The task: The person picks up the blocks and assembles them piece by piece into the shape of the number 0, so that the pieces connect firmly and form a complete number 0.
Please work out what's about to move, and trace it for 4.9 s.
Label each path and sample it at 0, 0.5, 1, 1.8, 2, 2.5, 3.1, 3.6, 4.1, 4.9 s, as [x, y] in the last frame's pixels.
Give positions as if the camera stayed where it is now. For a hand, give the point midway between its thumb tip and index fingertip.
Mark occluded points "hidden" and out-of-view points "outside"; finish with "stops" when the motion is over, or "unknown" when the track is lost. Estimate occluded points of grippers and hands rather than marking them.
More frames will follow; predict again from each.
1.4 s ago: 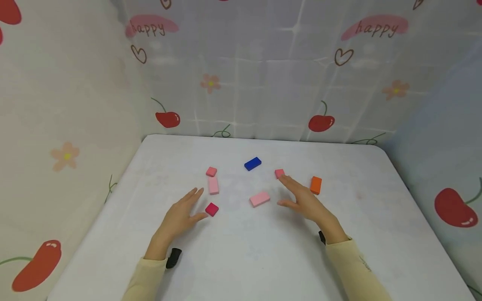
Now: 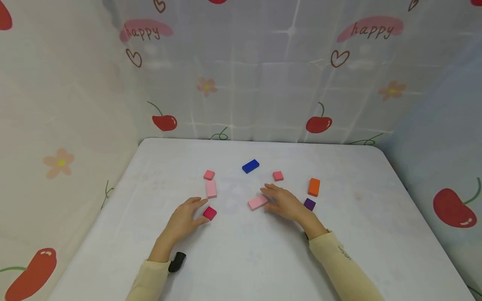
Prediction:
magenta square block: [210, 213] [210, 213] [210, 213] [215, 214] [217, 214] [224, 214] [229, 216] [231, 218] [234, 219] [235, 220]
light pink rectangular block: [258, 202] [258, 202] [258, 203] [260, 210] [260, 213] [259, 218] [256, 222] [254, 223] [252, 224] [251, 226]
left hand: [209, 210] [210, 212] [210, 213] [215, 213] [217, 213] [224, 214] [228, 216] [231, 218] [233, 219] [234, 219]
right hand: [264, 199] [265, 201] [266, 203] [267, 208] [268, 211] [267, 218] [265, 222] [263, 223] [261, 225] [259, 226]

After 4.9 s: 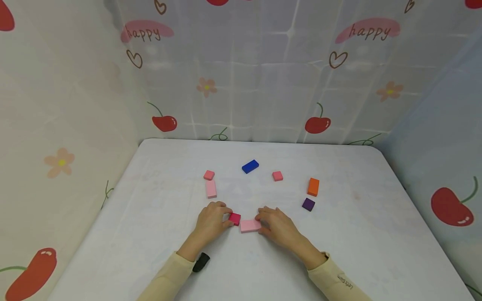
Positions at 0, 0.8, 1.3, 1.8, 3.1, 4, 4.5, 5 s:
right hand: [259, 226] [259, 227] [258, 227] [258, 227] [258, 228] [287, 203] [315, 201] [313, 205]

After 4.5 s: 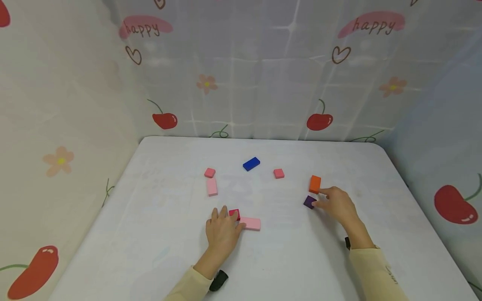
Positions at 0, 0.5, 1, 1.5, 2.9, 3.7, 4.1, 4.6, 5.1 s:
purple square block: [310, 202] [310, 201] [300, 202] [286, 207] [266, 215] stops
right hand: [317, 199] [314, 203] [305, 204] [290, 208] [270, 216] [270, 217] [279, 204] [320, 175] [320, 182]

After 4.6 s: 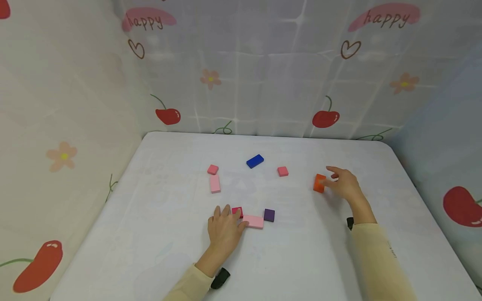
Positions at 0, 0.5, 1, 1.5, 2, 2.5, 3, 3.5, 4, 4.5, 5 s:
orange rectangular block: [319, 183] [319, 183] [311, 186] [289, 192] [280, 194] [274, 195] [269, 197] stops
right hand: [325, 174] [325, 181] [315, 184] [294, 191] [284, 192] [278, 193] [273, 195] [272, 197] [272, 197] [270, 201] [268, 210]

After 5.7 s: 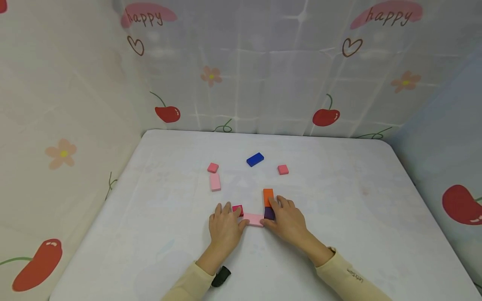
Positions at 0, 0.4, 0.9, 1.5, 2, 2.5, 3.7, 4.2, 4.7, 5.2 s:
light pink rectangular block: [215, 181] [215, 181] [215, 181] [215, 181] [216, 182] [219, 183] [236, 193] [238, 195] stops
left hand: [247, 216] [247, 216] [230, 191] [216, 178] [215, 179] [220, 181] [239, 191] [240, 192] [242, 193] [240, 190]

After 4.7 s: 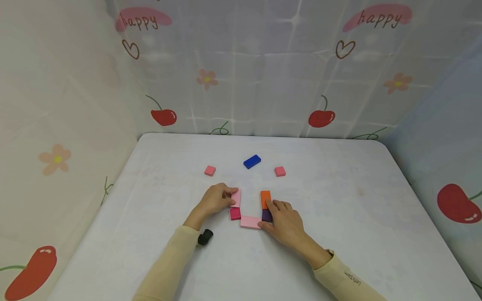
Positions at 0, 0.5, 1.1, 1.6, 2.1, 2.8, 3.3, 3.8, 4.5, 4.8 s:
small pink square block: [210, 171] [210, 171] [210, 171] [212, 172] [224, 174] [234, 178] [239, 182] stops
left hand: [238, 195] [236, 192] [212, 167] [214, 169] [226, 173] [236, 177] [240, 179] stops

